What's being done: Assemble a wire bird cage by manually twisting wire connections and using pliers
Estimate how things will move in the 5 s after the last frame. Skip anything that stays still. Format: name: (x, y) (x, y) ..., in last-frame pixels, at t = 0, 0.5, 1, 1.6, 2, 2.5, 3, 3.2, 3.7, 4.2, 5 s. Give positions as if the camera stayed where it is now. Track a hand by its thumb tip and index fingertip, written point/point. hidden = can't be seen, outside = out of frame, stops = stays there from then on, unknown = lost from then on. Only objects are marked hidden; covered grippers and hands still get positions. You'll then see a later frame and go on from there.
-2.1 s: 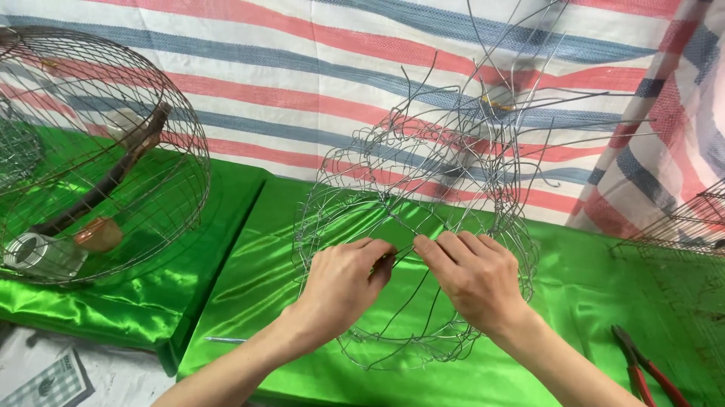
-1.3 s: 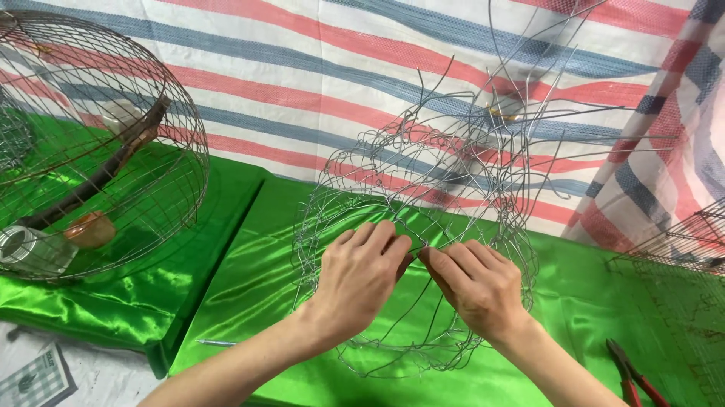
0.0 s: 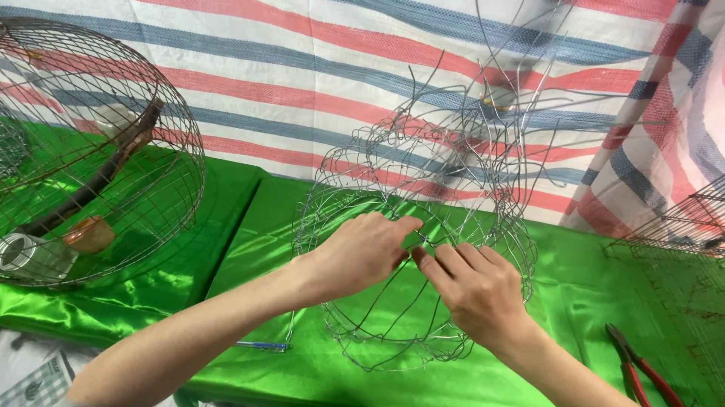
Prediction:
unfinished silver wire cage frame: (415, 232) (408, 231) (410, 229) (420, 227) (413, 221) (419, 215) (423, 215) (423, 218) (420, 223) (418, 228) (414, 225)
left hand: (405, 250)/(417, 222) (397, 256)/(405, 233) (403, 246)/(414, 212) (399, 255)/(405, 223) (371, 283)/(362, 266) (371, 270)/(368, 267) (384, 277)/(376, 274) (382, 279)/(380, 273) (381, 280)/(378, 276) (334, 289)/(355, 273) (358, 286)/(344, 288)
right hand: (428, 255)/(428, 262) (416, 246)/(427, 254) (433, 265)/(436, 252) (469, 248)/(465, 239) (440, 246)/(436, 228) (438, 246)/(435, 232) (435, 242)/(433, 234) (431, 243)/(431, 236) (429, 242)/(429, 237) (434, 240)/(430, 241) (427, 245)/(441, 239)

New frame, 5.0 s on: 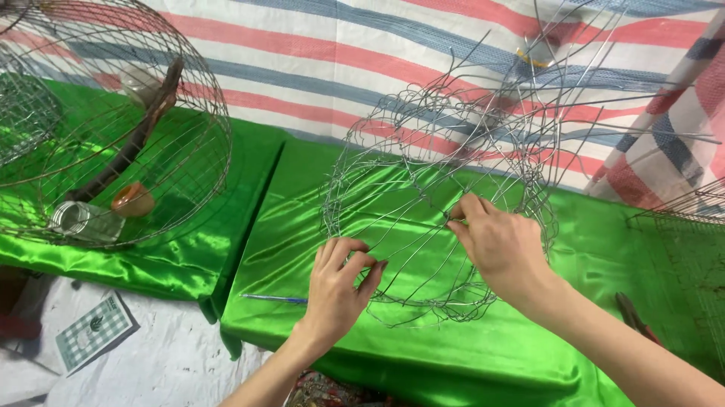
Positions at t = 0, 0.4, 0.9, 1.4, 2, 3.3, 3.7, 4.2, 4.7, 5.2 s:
unfinished silver wire cage frame: (439, 206) (439, 202) (442, 201) (447, 203) (444, 203) (436, 202) (432, 203) (430, 200) (430, 196) (430, 194)
left hand: (385, 262)/(372, 264) (383, 252)/(370, 259) (426, 234)/(417, 229) (432, 223)/(416, 226) (433, 231)/(416, 228) (430, 219)/(413, 218) (426, 216)/(407, 223) (407, 213)/(407, 196) (413, 222)/(403, 191) (419, 210)/(405, 188)
right hand: (451, 224)/(464, 218) (452, 222)/(459, 220) (450, 223)/(460, 222) (456, 226)/(460, 222) (463, 231)/(444, 227) (441, 198)/(448, 197) (438, 201)/(446, 198) (446, 205)/(451, 197) (446, 201)/(449, 204) (430, 204)/(448, 196)

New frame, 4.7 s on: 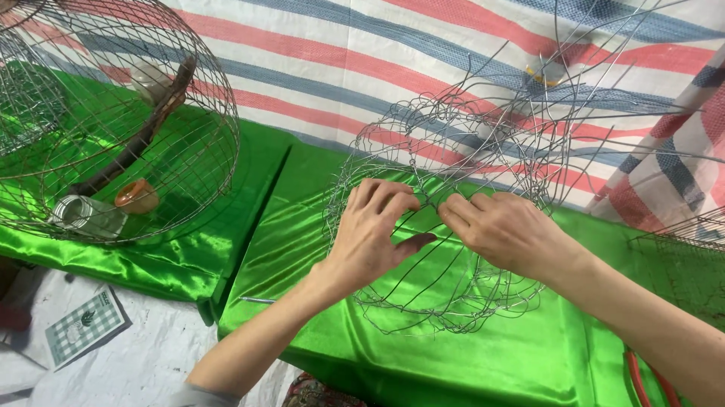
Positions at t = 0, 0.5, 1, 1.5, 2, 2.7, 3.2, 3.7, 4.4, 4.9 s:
unfinished silver wire cage frame: (444, 213) (444, 210) (443, 209) (439, 204) (441, 205) (430, 211) (422, 206) (421, 208) (433, 209) (432, 209)
left hand: (426, 238)/(419, 207) (433, 226)/(421, 203) (432, 218)/(424, 200) (429, 212)/(422, 196) (427, 220)/(422, 195) (331, 249)/(334, 240) (342, 268)/(347, 260) (348, 279)/(346, 260) (342, 267)/(355, 256) (350, 260)/(361, 258)
right hand: (460, 218)/(463, 220) (444, 220)/(462, 213) (446, 222)/(457, 215) (455, 216)/(460, 214) (462, 205)/(458, 206) (457, 222)/(433, 216) (378, 270)/(370, 265) (367, 271)/(362, 269) (356, 280)/(359, 275) (405, 252)/(389, 243)

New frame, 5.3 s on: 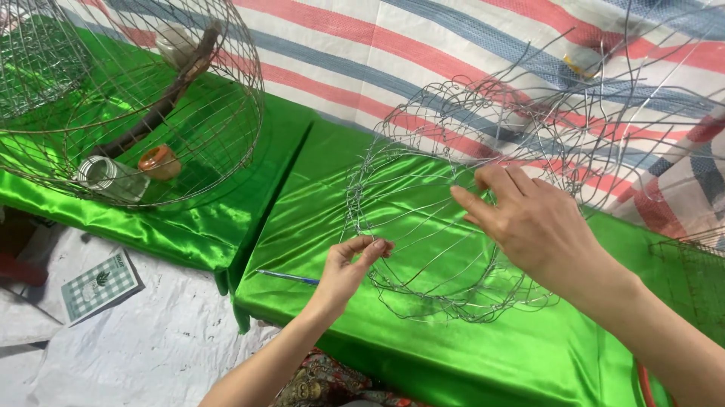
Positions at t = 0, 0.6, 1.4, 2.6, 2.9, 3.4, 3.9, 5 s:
left hand: (383, 245)/(392, 245) (376, 240)/(389, 250) (472, 219)/(466, 196) (470, 208)/(460, 214) (472, 210)/(465, 218) (472, 212)/(459, 222) (401, 211)/(416, 199) (339, 170)/(335, 157)
right hand: (476, 212)/(462, 186) (494, 210)/(465, 198) (484, 195)/(486, 194) (478, 200)/(488, 200) (479, 201)/(487, 202) (477, 205)/(484, 203) (522, 215)/(511, 202) (628, 239)/(611, 227)

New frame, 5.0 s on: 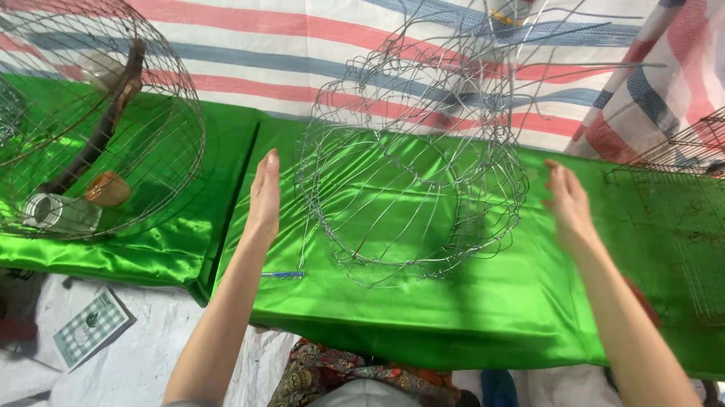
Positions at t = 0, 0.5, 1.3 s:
left hand: (272, 157)/(273, 148) (288, 144)/(294, 146) (296, 119)/(286, 97)
right hand: (558, 168)/(546, 161) (539, 158)/(506, 162) (519, 236)/(504, 233)

